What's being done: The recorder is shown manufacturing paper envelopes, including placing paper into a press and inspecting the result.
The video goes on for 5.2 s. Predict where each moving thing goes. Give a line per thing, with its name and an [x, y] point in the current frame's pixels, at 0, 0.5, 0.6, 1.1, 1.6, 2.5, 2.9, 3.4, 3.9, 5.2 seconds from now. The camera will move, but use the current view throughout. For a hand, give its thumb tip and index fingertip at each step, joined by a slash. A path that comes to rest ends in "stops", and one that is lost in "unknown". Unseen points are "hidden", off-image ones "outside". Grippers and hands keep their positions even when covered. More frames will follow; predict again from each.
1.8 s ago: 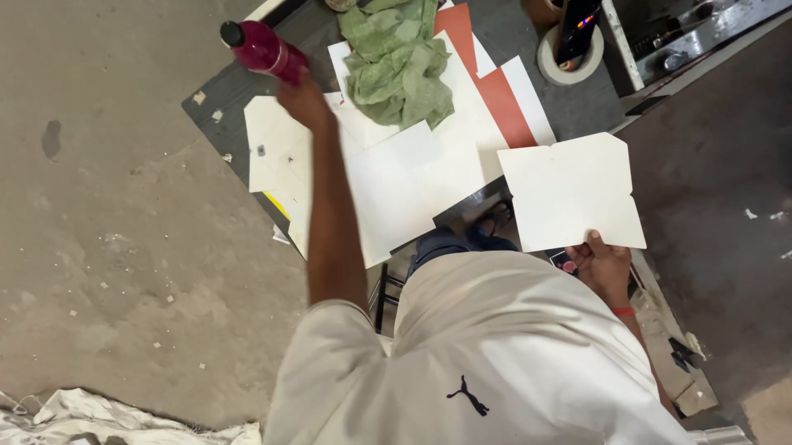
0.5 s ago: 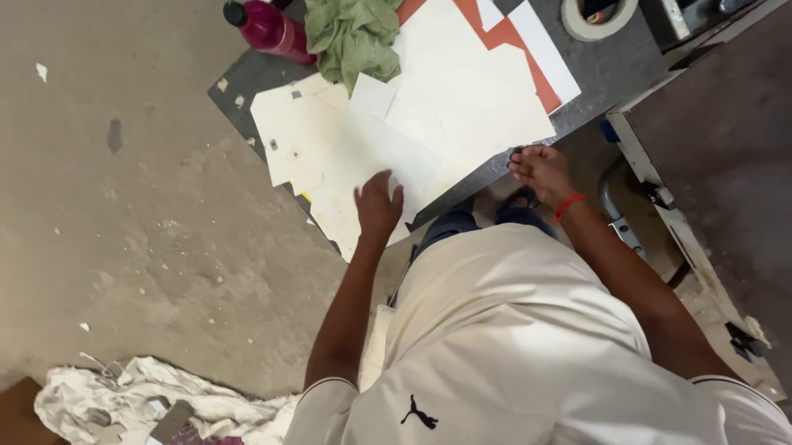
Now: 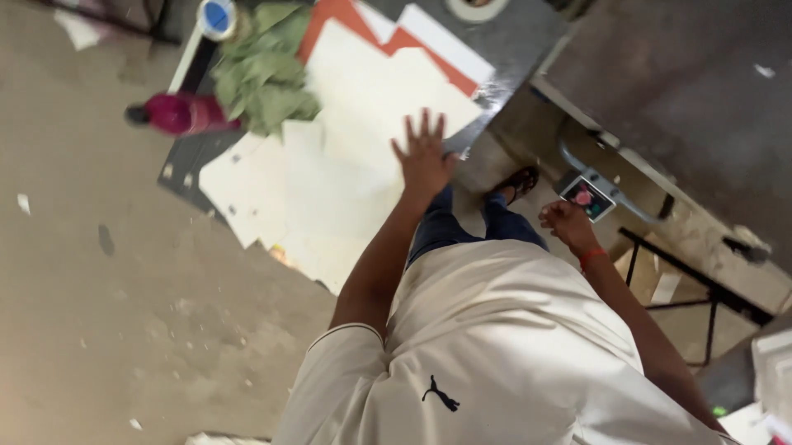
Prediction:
left hand: [461, 160]/[446, 119] [461, 147]/[455, 132] [480, 169]/[478, 167] [575, 256]/[567, 257] [674, 333]/[669, 332] [608, 296]/[603, 294] [610, 289]/[602, 284] [582, 291]/[574, 290] [571, 286]/[566, 283] [562, 289]/[554, 282]
right hand: [544, 208]/[543, 212] [589, 303]/[583, 299] [593, 313]/[585, 312] [630, 396]/[621, 390] outside [619, 433]/[625, 426] outside outside [648, 444]/outside [636, 438]/[646, 440]

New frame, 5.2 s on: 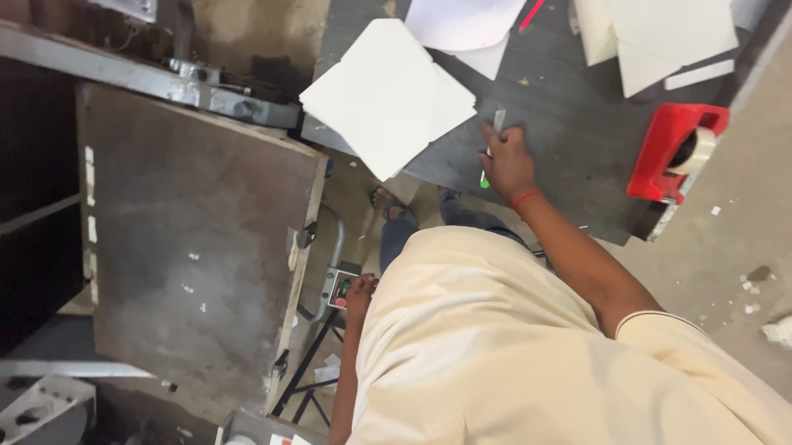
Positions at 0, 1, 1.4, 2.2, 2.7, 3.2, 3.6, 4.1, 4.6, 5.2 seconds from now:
stack of cream envelope blanks: [387, 98] [350, 76] [351, 74] [397, 107] [375, 101] [365, 96] [361, 93] [378, 101] [469, 124] [468, 120]
green utility knife: [491, 148] [579, 121] stops
left hand: [371, 275]/[374, 274] [320, 112]/[298, 59] [313, 116]/[309, 103] [404, 142]/[394, 131] [376, 152]/[386, 142] [367, 146]/[382, 137] [356, 142]/[371, 138] [364, 149]/[381, 145] [426, 154]/[427, 149] [408, 160]/[404, 157]
right hand: [487, 153]/[492, 129] [445, 85]/[448, 50] [436, 47]/[443, 26] [462, 39]/[451, 61] [456, 39]/[450, 74] [437, 39]/[445, 68] [435, 37]/[443, 69] [448, 53]/[441, 79] [520, 135]/[498, 136] [574, 107]/[571, 114]

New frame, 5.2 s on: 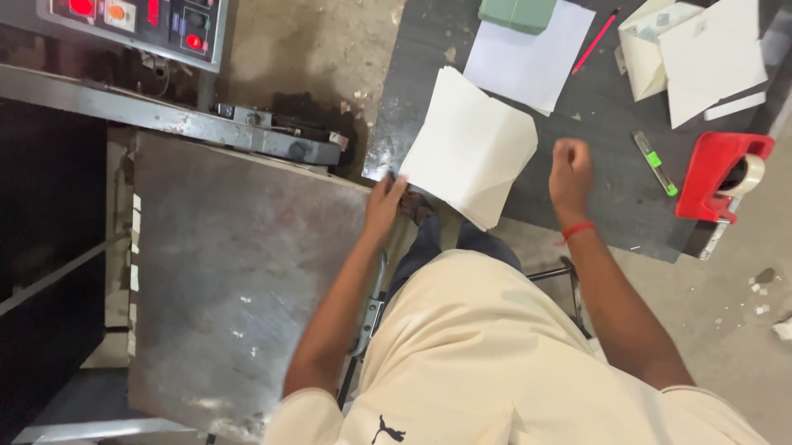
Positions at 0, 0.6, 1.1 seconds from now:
stack of cream envelope blanks: [468, 146] [441, 121] [436, 116]
left hand: [412, 183]/[408, 181] [440, 161]/[457, 157] [410, 138]/[435, 132]
right hand: [555, 141]/[553, 148] [444, 86]/[464, 79] [451, 98]/[472, 71]

